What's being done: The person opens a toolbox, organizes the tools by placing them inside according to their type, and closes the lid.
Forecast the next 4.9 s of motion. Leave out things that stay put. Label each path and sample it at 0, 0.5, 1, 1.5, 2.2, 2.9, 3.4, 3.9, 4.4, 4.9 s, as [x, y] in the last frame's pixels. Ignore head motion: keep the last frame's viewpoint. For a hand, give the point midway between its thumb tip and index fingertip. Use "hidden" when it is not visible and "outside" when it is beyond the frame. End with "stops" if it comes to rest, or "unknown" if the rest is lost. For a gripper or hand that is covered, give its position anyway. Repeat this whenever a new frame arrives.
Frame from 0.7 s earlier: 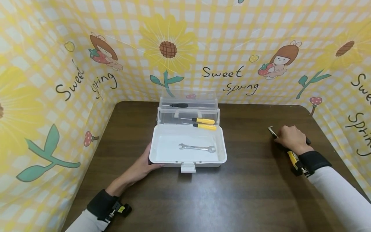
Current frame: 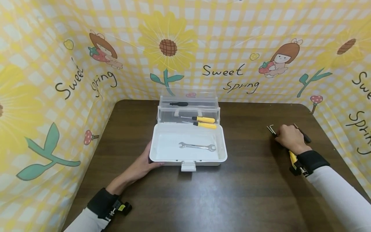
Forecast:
small black screwdriver: [277, 136] [275, 132] [271, 123] [256, 114] [229, 102] [208, 99] [201, 101] [200, 103] [200, 103] [203, 103]
right hand: [270, 137] [269, 133] [264, 125] [249, 115] [225, 103] [202, 100] [197, 103] [198, 104] [199, 104] [198, 100]

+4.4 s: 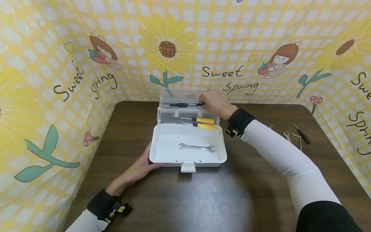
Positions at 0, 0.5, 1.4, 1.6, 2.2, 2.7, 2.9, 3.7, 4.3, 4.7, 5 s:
small silver hex key: [271, 127] [271, 127] [271, 127] [271, 127] [271, 127] [271, 127] [271, 127] [272, 131] [269, 129] [268, 129] [264, 127]
right hand: [198, 105] [198, 101] [242, 97] [248, 99] [264, 111] [269, 121] [266, 127] [265, 129] [263, 130] [260, 132] [258, 129]

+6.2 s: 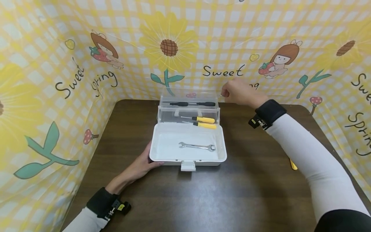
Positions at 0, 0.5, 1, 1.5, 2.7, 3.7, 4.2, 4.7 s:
small silver hex key: [223, 95] [211, 94] [202, 94] [200, 96] [206, 99] stops
right hand: [220, 97] [207, 96] [197, 95] [195, 95] [201, 95] [235, 96] [262, 116] [278, 134]

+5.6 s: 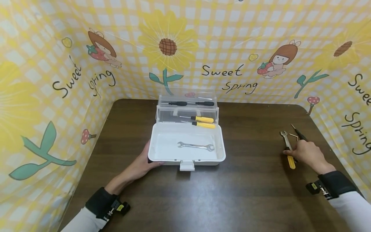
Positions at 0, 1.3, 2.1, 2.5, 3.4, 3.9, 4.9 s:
yellow-handled screwdriver: [289, 153] [283, 152] [277, 145] [273, 138] [258, 125] [238, 120] [201, 122]
right hand: [282, 155] [277, 154] [268, 147] [263, 139] [248, 127] [231, 122] [195, 125]

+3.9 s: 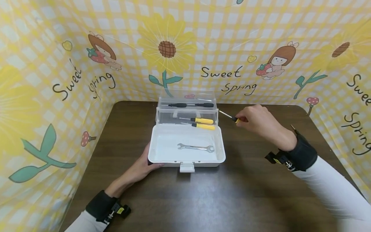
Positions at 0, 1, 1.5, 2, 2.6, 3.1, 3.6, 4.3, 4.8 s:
yellow-handled screwdriver: [238, 121] [201, 123] [199, 127] [197, 128] [196, 129] [198, 126] stops
right hand: [230, 123] [195, 126] [191, 128] [189, 129] [189, 128] [194, 127] [209, 124] [247, 129] [274, 131]

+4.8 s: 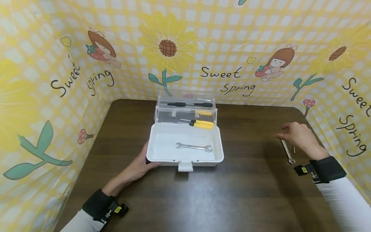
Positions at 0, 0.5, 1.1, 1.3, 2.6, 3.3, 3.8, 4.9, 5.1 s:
silver open-end wrench: [287, 150] [287, 150] [287, 150] [287, 148] [286, 147] [284, 147] [280, 144] [241, 138] [233, 137]
right hand: [272, 132] [277, 143] [278, 147] [278, 145] [276, 145] [279, 147] [269, 143] [232, 138] [223, 138]

